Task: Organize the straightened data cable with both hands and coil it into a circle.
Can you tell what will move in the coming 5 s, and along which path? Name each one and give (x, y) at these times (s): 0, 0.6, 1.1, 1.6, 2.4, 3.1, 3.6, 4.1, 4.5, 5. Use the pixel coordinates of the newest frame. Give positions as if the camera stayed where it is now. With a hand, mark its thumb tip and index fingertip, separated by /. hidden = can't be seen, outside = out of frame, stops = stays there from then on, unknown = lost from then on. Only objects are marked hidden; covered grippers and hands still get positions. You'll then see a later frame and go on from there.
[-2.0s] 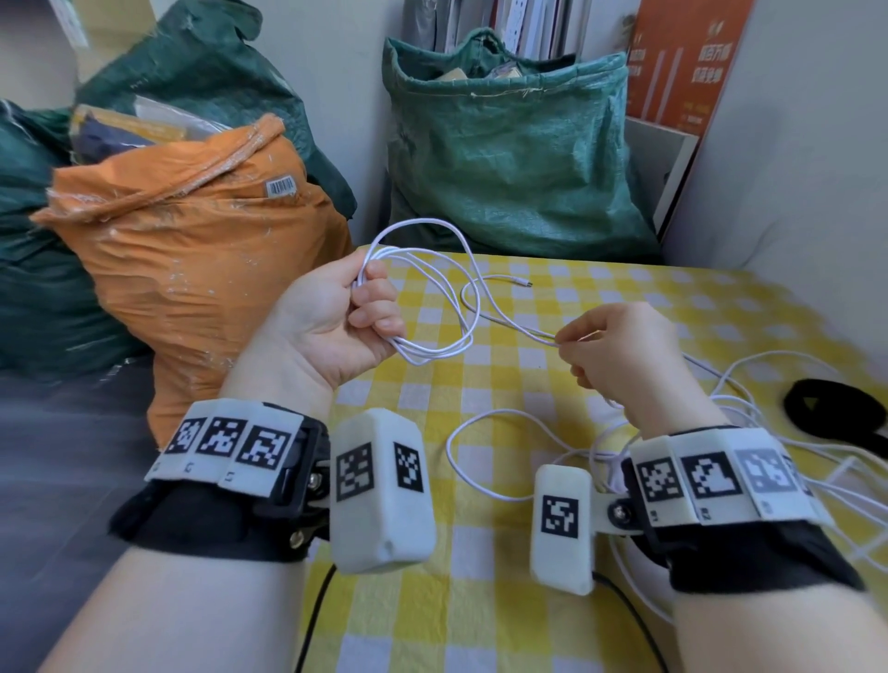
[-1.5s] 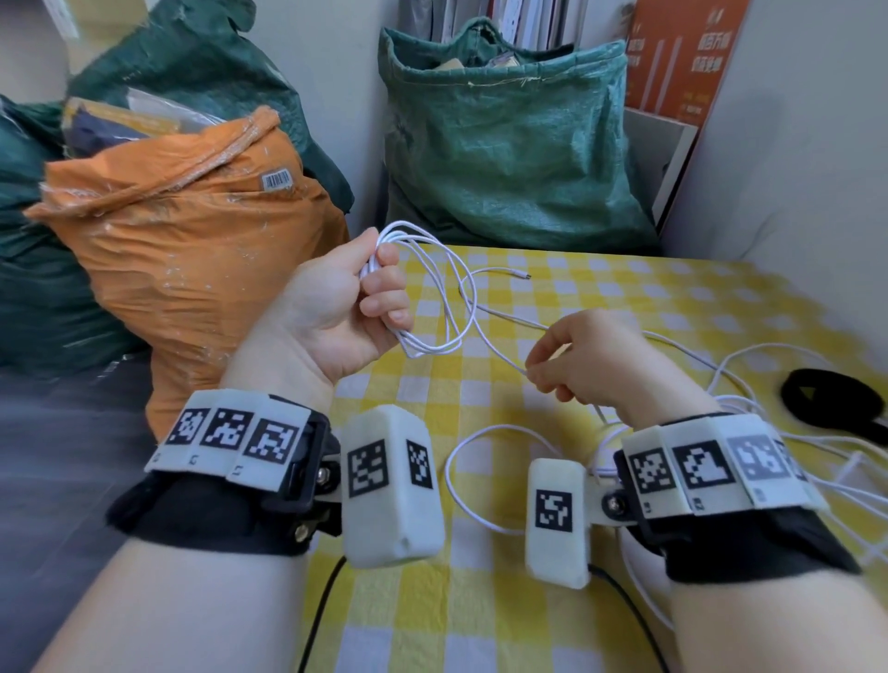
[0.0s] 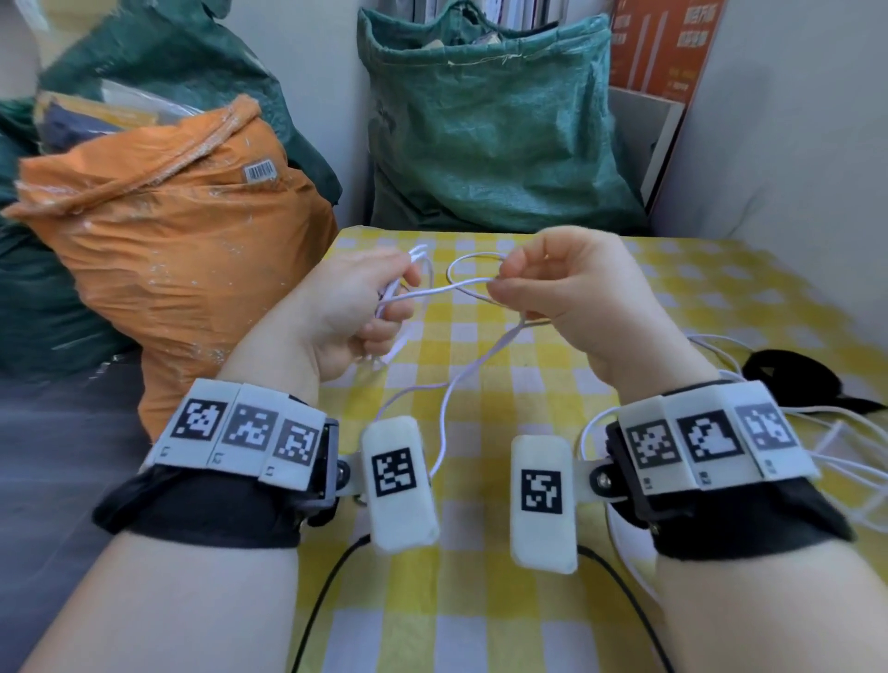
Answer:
white data cable: (413, 298) (449, 319) (445, 318) (449, 323) (408, 293) (378, 294) (402, 290) (407, 285) (396, 268) (423, 291)
left hand: (408, 267)/(415, 282) (418, 256)/(430, 274) (404, 251)/(422, 275) (414, 270)/(433, 307) (369, 234)/(355, 275) (319, 247)/(305, 273) (349, 234)/(333, 265) (353, 227)/(340, 257) (348, 213)/(346, 237) (431, 250)/(434, 278)
right hand: (486, 293)/(505, 283) (493, 288)/(487, 308) (494, 321)/(464, 292) (504, 317)/(512, 291) (529, 306)/(548, 294) (581, 249)/(566, 261) (559, 301)/(559, 345) (530, 329)/(514, 325) (495, 354)/(495, 337) (468, 356)/(483, 313)

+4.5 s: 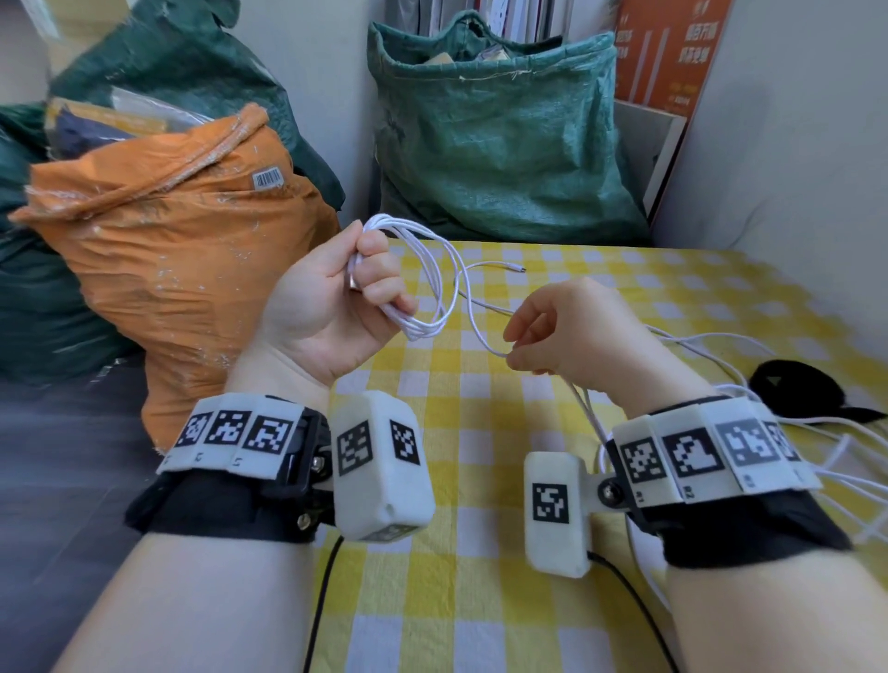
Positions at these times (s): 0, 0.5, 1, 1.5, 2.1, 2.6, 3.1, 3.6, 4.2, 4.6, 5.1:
white data cable: (413, 278) (440, 301) (429, 295) (431, 296) (439, 305) (438, 312) (457, 324) (470, 321) (475, 326) (489, 333) (489, 334)
left hand: (367, 224)/(367, 248) (448, 261)/(451, 289) (438, 271)/(441, 286) (437, 267)/(446, 280) (439, 274)/(446, 298) (427, 299)/(426, 311) (430, 262)/(416, 304) (437, 248)/(424, 286) (452, 259)/(445, 285) (452, 263)/(441, 294) (439, 265)/(428, 318)
right hand: (507, 362)/(508, 346) (482, 365)/(497, 323) (481, 350)/(484, 337) (504, 317)/(518, 324) (491, 312)/(498, 293) (538, 286)/(541, 282) (595, 272)/(560, 262) (515, 306)/(531, 245) (518, 334)/(533, 244) (507, 311)/(531, 314) (501, 302)/(530, 315)

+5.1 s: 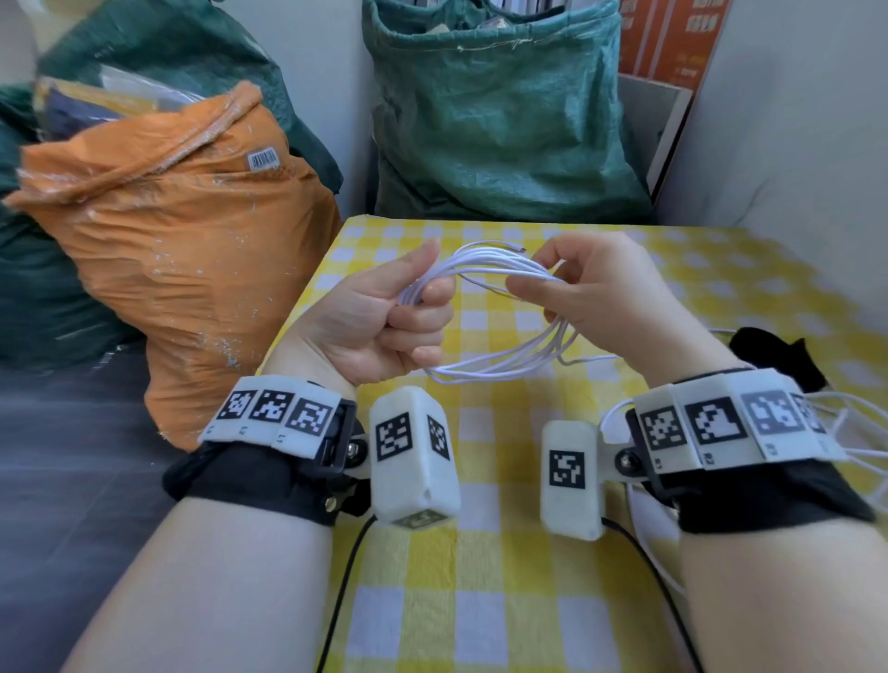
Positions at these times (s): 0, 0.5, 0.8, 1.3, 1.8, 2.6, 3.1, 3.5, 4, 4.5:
white data cable: (488, 311) (429, 279) (413, 271) (353, 273) (395, 271) (437, 284) (494, 245) (500, 151) outside hidden
left hand: (438, 241)/(427, 294) (368, 223)/(359, 256) (342, 222)/(337, 250) (283, 247)/(294, 258) (401, 218)/(403, 237) (447, 236)/(444, 259) (496, 190)/(496, 202) (515, 56)/(523, 74) unknown
right hand: (501, 279)/(530, 291) (535, 302)/(522, 298) (573, 296)/(550, 289) (561, 262)/(543, 267) (504, 331)/(503, 324) (530, 256)/(547, 288) (803, 321)/(789, 306) (756, 231)/(745, 231) outside unknown

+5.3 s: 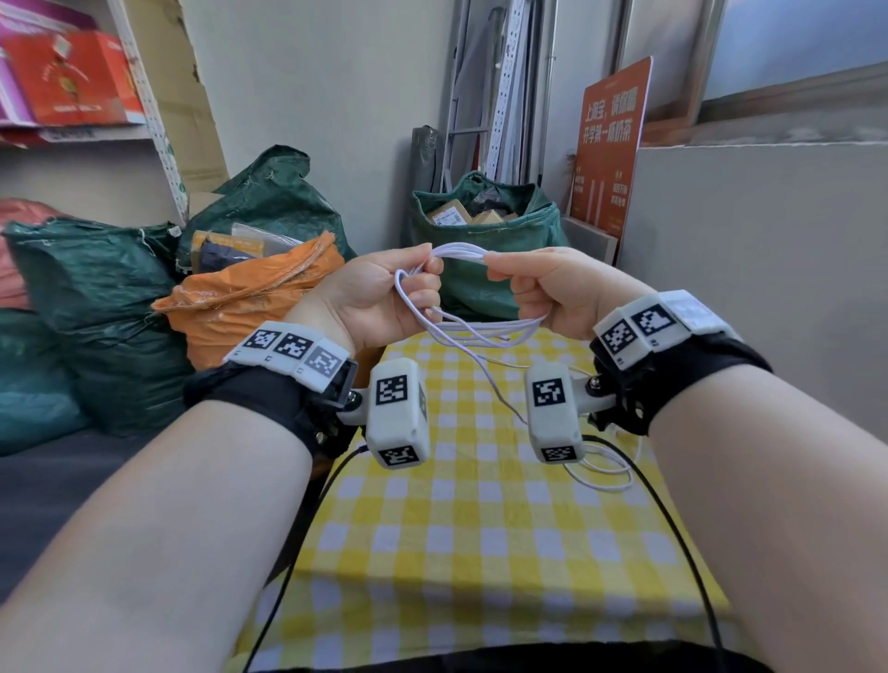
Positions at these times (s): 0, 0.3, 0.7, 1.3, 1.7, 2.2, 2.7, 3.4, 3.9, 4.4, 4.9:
white data cable: (469, 296) (481, 304) (494, 324) (481, 309) (495, 333) (478, 301) (483, 332) (485, 300) (481, 320) (499, 309) (492, 310)
left hand: (430, 246)/(430, 265) (440, 253)/(446, 271) (460, 281)/(460, 299) (455, 248)/(449, 283) (464, 285)/(477, 309) (439, 250)/(424, 272) (479, 275)/(482, 306) (460, 246)/(451, 276) (486, 257)/(477, 284) (457, 270)/(481, 321) (477, 352)/(481, 355)
right hand: (484, 263)/(490, 277) (490, 257)/(513, 285) (493, 267)/(518, 301) (494, 253)/(511, 285) (502, 265)/(513, 290) (501, 265)/(505, 292) (492, 271)/(508, 292) (524, 247)/(523, 282) (504, 254)/(516, 289) (526, 250)/(538, 281) (521, 244)/(543, 279)

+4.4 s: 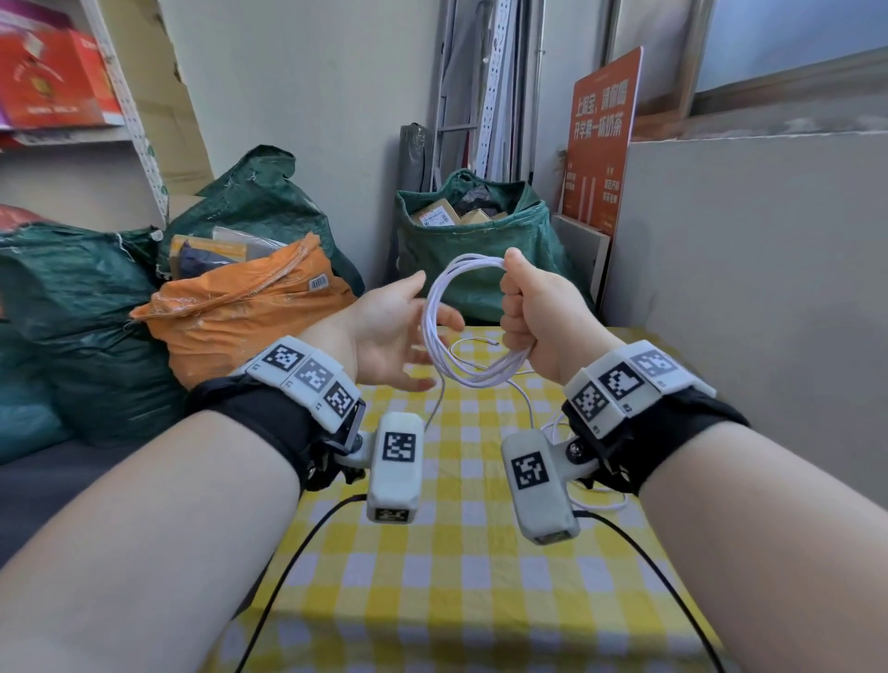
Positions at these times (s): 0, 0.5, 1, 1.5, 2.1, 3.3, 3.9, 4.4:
white data cable: (476, 319) (468, 321) (465, 322) (463, 319) (466, 355) (463, 330) (460, 320) (464, 295)
left hand: (430, 276)/(456, 333) (455, 365)/(459, 369) (462, 326)/(484, 310) (464, 355)/(476, 360) (444, 335)/(459, 310) (448, 288)/(453, 314) (456, 264)/(445, 286) (424, 240)/(426, 274)
right hand: (504, 254)/(516, 289) (498, 248)/(522, 286) (490, 245)/(508, 290) (491, 245)/(489, 285) (452, 275)/(460, 302) (480, 273)/(497, 288) (472, 256)/(491, 292) (514, 245)/(508, 275)

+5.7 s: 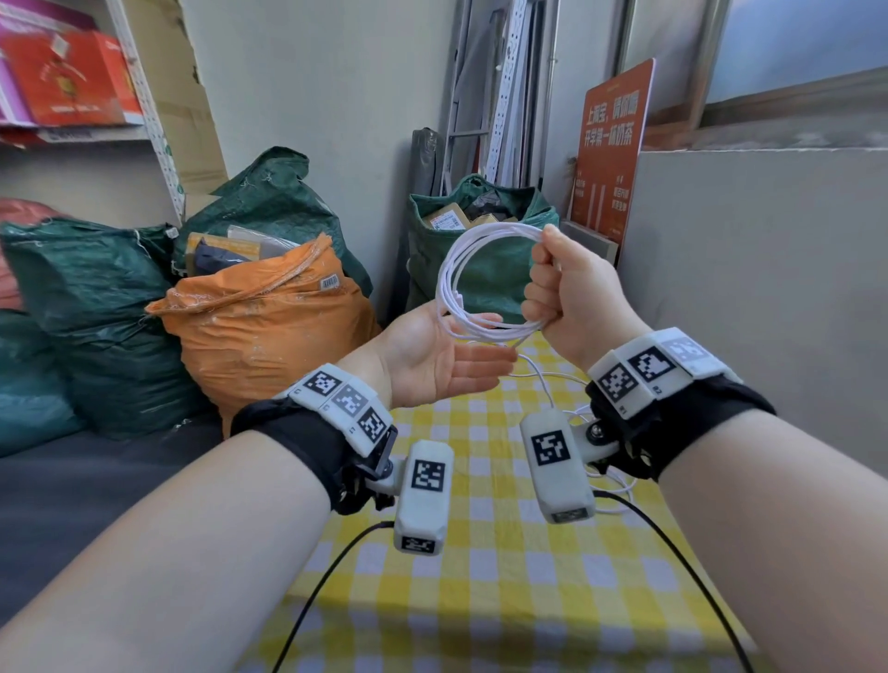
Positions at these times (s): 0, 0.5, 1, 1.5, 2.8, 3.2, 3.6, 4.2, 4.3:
white data cable: (495, 283) (496, 294) (494, 296) (492, 307) (493, 313) (492, 315) (488, 320) (493, 296) (489, 290)
left hand: (470, 295)/(506, 330) (462, 290)/(492, 319) (448, 304)/(473, 300) (468, 332)/(477, 314) (488, 338)/(486, 313) (471, 339)/(484, 315) (459, 341)/(464, 325) (428, 294)/(475, 347) (448, 316)/(490, 357)
right hand: (545, 230)/(549, 260) (542, 240)/(545, 269) (539, 247)/(543, 273) (538, 264)/(540, 289) (535, 276)/(537, 298) (532, 279)/(535, 300) (528, 279)/(530, 302) (543, 257)/(544, 282) (540, 249)/(541, 277)

